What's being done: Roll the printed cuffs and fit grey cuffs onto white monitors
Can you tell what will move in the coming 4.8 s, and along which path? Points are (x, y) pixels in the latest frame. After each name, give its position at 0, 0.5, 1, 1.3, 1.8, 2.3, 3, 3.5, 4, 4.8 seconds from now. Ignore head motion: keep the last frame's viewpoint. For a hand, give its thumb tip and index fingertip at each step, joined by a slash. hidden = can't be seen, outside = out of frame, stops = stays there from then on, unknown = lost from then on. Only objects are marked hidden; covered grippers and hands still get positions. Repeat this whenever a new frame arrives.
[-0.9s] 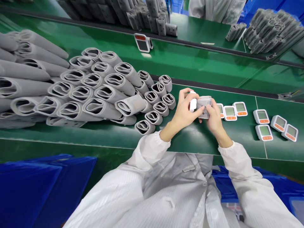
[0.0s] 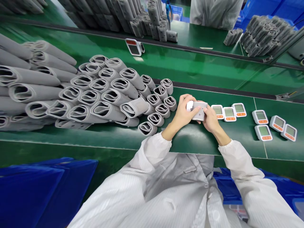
white wrist monitor: (190, 106) (190, 106) (189, 107) (190, 107) (192, 106) (190, 105) (191, 107) (191, 108) (192, 108) (192, 112)
rolled grey printed cuff: (200, 110) (199, 112) (199, 114) (198, 114) (202, 106) (205, 103) (207, 103) (205, 104) (203, 104) (198, 108)
left hand: (198, 107)/(195, 103) (199, 109)/(195, 104) (199, 110)/(195, 104) (198, 111)/(195, 103) (202, 105)/(198, 101) (186, 95)/(193, 98) (185, 99)/(194, 98) (185, 96)/(194, 99) (188, 97)/(197, 106) (188, 98)/(197, 111)
right hand: (201, 106)/(196, 103) (201, 107)/(196, 104) (201, 106)/(195, 105) (199, 111)/(196, 105) (200, 111)/(203, 100) (207, 98)/(203, 99) (210, 99)/(205, 101) (205, 101)/(204, 101) (201, 104)/(201, 100) (195, 110)/(195, 103)

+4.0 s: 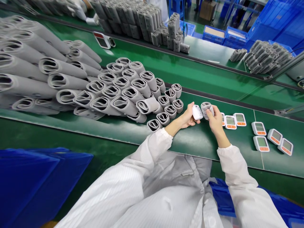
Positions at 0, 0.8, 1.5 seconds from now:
rolled grey printed cuff: (207, 110) (203, 113) (199, 128)
left hand: (194, 102)/(202, 112) (194, 103)/(201, 116) (196, 109)/(210, 111)
right hand: (206, 109)/(206, 107) (200, 115)/(200, 109) (202, 128)/(198, 125)

